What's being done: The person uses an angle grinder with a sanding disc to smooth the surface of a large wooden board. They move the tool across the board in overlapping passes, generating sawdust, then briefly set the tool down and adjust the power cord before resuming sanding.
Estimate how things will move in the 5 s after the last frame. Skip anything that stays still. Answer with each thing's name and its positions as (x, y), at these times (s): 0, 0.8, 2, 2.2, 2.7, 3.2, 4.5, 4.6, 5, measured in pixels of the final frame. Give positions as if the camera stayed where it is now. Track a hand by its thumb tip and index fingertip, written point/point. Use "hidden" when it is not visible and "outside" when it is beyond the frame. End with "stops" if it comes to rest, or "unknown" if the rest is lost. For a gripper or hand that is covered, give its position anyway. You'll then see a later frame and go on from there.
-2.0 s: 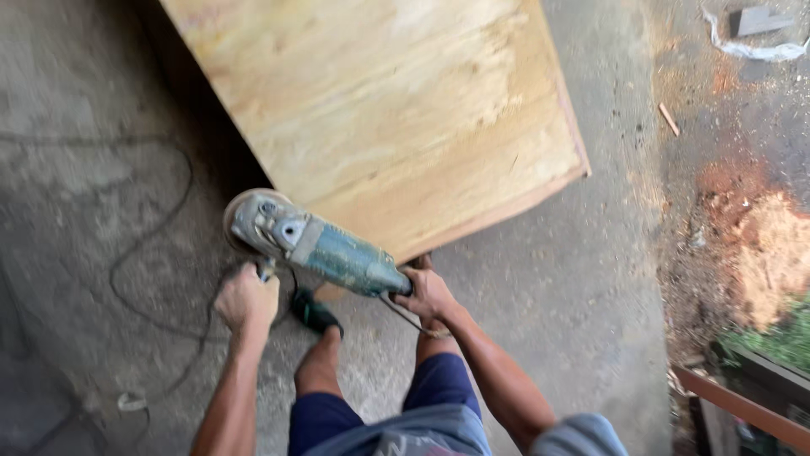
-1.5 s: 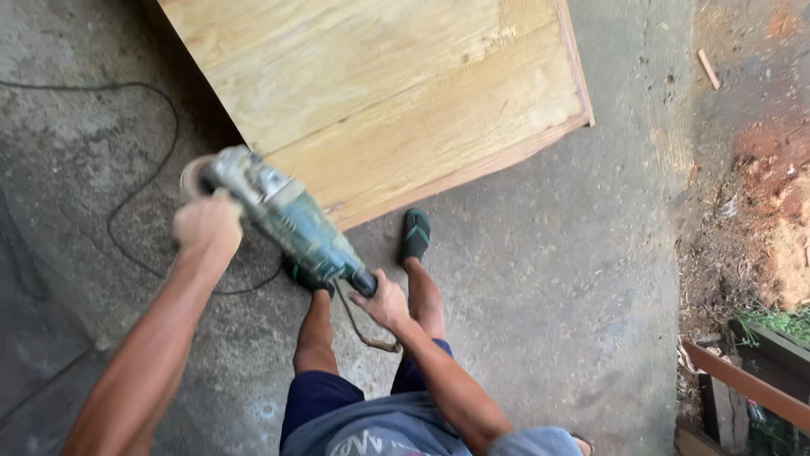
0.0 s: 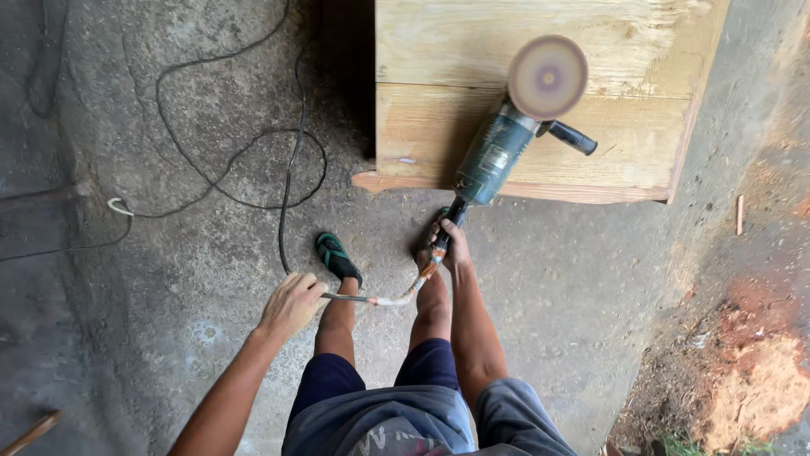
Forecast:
teal angle grinder with sanding disc: (509, 137) (589, 120) stops
black grinder power cord: (285, 260) (353, 219) (321, 287) (353, 324) (280, 370) (264, 405) outside outside (195, 431)
left hand: (328, 302)/(322, 294) (399, 310)/(401, 302) (322, 261)/(331, 259) (346, 298)/(355, 291) (282, 306)/(310, 304) (170, 301)/(189, 302) outside/(149, 435) outside/(135, 448) (39, 322)/(73, 326)
right hand: (446, 223)/(441, 222) (351, 237)/(351, 220) (335, 258)/(354, 241) (327, 267)/(348, 263) outside/(285, 430) outside outside outside outside

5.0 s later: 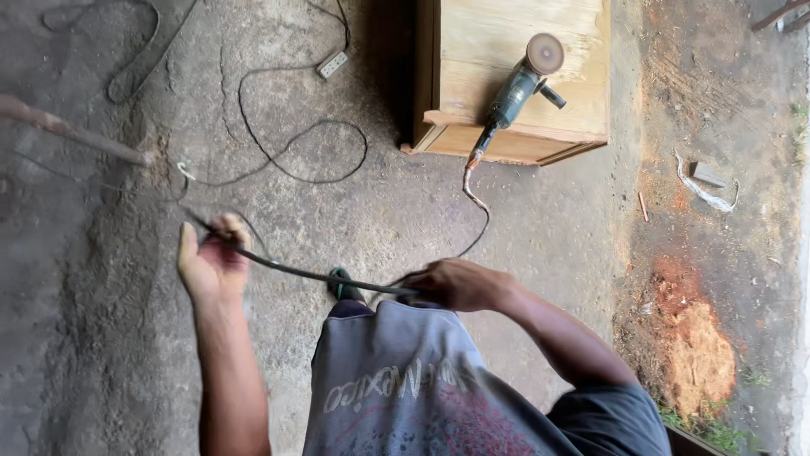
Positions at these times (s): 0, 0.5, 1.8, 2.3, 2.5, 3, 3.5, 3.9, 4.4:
black grinder power cord: (316, 276) (348, 212) (352, 162) (330, 171) (329, 176) (326, 186) (322, 188) (320, 165) (349, 142)
left hand: (175, 232)/(209, 228) (137, 166)/(137, 162) (327, 191)/(319, 186) (201, 297)/(194, 310) (226, 293)/(221, 304) (223, 291)/(220, 303) (218, 289)/(215, 302) (224, 285)/(219, 296) (218, 248)/(214, 255)
right hand: (419, 295)/(414, 292) (500, 250)/(496, 232) (353, 113)/(353, 115) (322, 139)/(321, 136) unknown

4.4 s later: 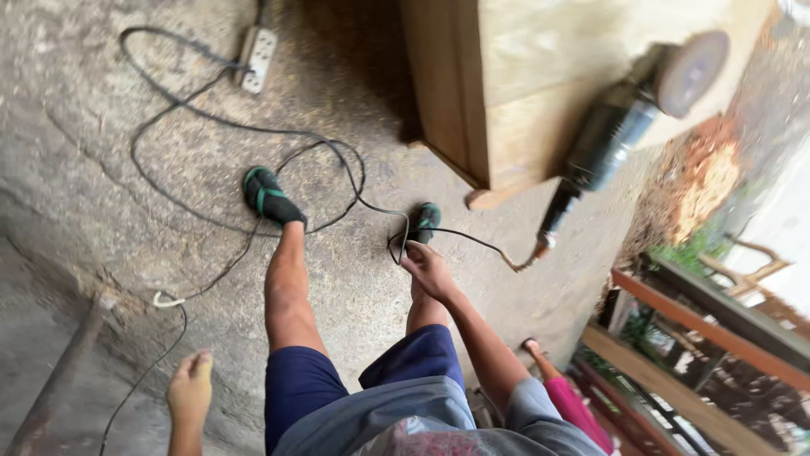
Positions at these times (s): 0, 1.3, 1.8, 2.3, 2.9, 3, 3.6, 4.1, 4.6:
teal angle grinder with sanding disc: (623, 127) (590, 93) (614, 96) (599, 90) (622, 76) (620, 74) (611, 160) (585, 157) (569, 174)
black grinder power cord: (354, 184) (441, 213) stops
left hand: (208, 349)/(205, 347) (592, 74)/(582, 96) (602, 41)/(589, 49) (589, 103)/(576, 65) (588, 24)/(587, 48) (605, 23)/(599, 42) (527, 182)/(525, 170) (514, 155)/(512, 152) (509, 184)/(505, 182)
right hand: (403, 257)/(409, 239) (536, 201)/(520, 190) (520, 200)/(510, 189) (519, 199)/(519, 192) (508, 191)/(521, 173) (505, 192)/(517, 175) (584, 214)/(594, 210) (571, 231)/(571, 220) (580, 233)/(583, 223)

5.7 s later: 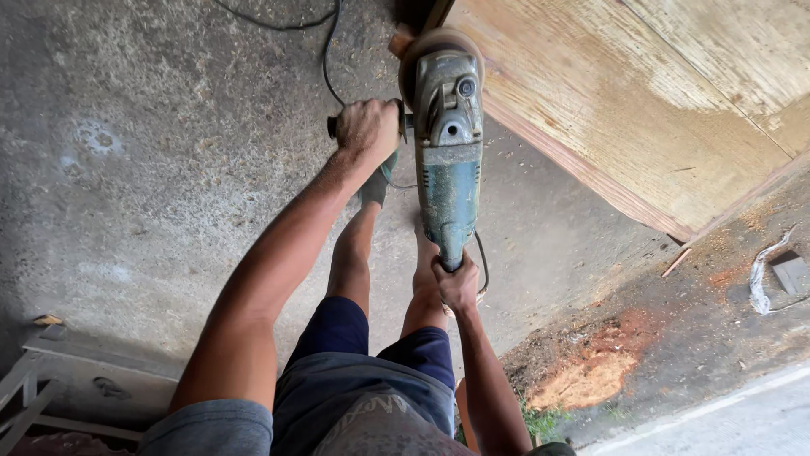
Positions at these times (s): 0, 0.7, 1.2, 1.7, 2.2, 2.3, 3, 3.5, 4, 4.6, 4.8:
teal angle grinder with sanding disc: (448, 149) (464, 174) (478, 155) (430, 148) (457, 156) (467, 163) (422, 142) (443, 156) (428, 143) (446, 138) (403, 103)
left hand: (384, 120)/(382, 118) (408, 140)/(405, 138) (427, 119)/(425, 120) (375, 120)/(370, 118) (408, 120)/(406, 117) (418, 125)/(415, 124) (361, 116)/(356, 113) (393, 121)/(385, 120) (375, 119)/(370, 115) (397, 106)/(392, 99) (357, 76)/(348, 70)
right hand: (437, 257)/(447, 254) (443, 271)/(454, 267) (445, 261)/(457, 261) (427, 252)/(443, 244) (430, 259)/(442, 258) (433, 264)/(444, 263) (414, 252)/(433, 243) (424, 259)/(440, 251) (421, 257)/(439, 247) (420, 249)/(434, 243) (402, 226)/(416, 225)

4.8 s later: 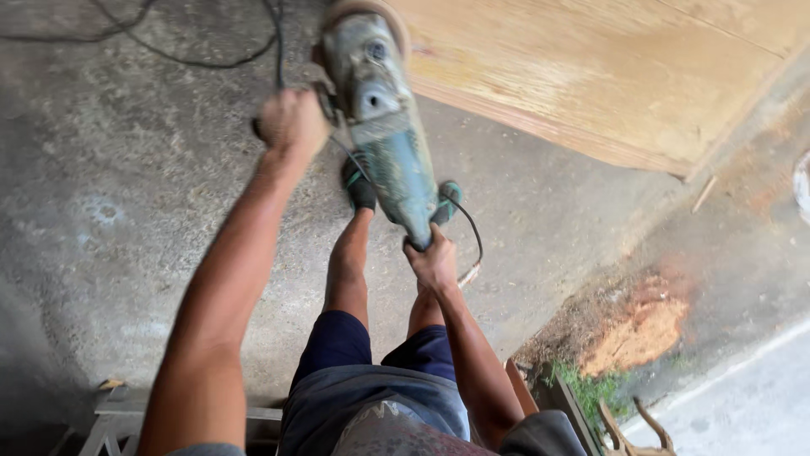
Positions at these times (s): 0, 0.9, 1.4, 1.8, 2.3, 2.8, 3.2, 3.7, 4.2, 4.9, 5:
teal angle grinder with sanding disc: (380, 124) (423, 146) (555, 183) (529, 168) (389, 115) (569, 192) (580, 203) (557, 206) (650, 232) (607, 216) (621, 219)
left hand: (329, 111)/(320, 108) (386, 117)/(375, 113) (514, 143)/(511, 141) (483, 135)/(483, 128) (344, 102)/(330, 99) (532, 148)/(528, 143) (546, 167)/(542, 166) (523, 188)/(517, 181) (630, 188)/(624, 185) (598, 193)/(591, 190) (608, 197)/(603, 194)
right hand: (409, 242)/(423, 237) (438, 256)/(452, 243) (515, 275)/(521, 271) (492, 265)/(498, 263) (418, 239)/(431, 229) (536, 283)/(541, 279) (550, 291)/(553, 283) (559, 301)/(567, 286) (599, 302)/(595, 301) (586, 303)/(594, 286) (598, 305)/(604, 291)

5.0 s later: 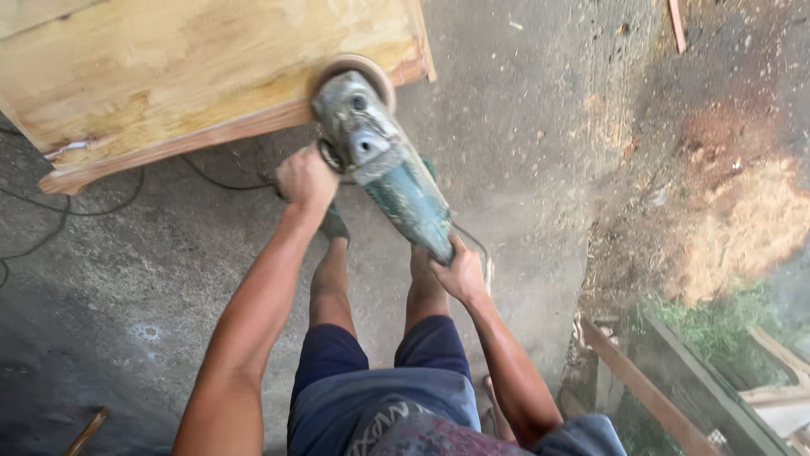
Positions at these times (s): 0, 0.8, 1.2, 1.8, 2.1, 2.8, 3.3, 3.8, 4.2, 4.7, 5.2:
teal angle grinder with sanding disc: (380, 160) (433, 164) (369, 155) (400, 162) (328, 182) (425, 143) (223, 179) (211, 185) (331, 162) (274, 178) (453, 143)
left hand: (333, 155)/(326, 155) (375, 156)/(369, 149) (333, 158)/(323, 158) (340, 162)/(339, 160) (291, 185)/(281, 188) (364, 140)/(363, 135) (197, 195)/(191, 191) (177, 197)/(172, 192) (281, 149)/(281, 150) (241, 183)/(233, 184) (391, 122)/(389, 121)
right hand: (432, 258)/(447, 235) (460, 256)/(471, 245) (437, 255)/(450, 230) (439, 256)/(452, 241) (410, 258)/(417, 230) (442, 244)/(453, 240) (279, 255)/(294, 239) (263, 262)/(276, 246) (352, 261)/(367, 255) (339, 256)/(352, 235) (447, 248)/(459, 244)

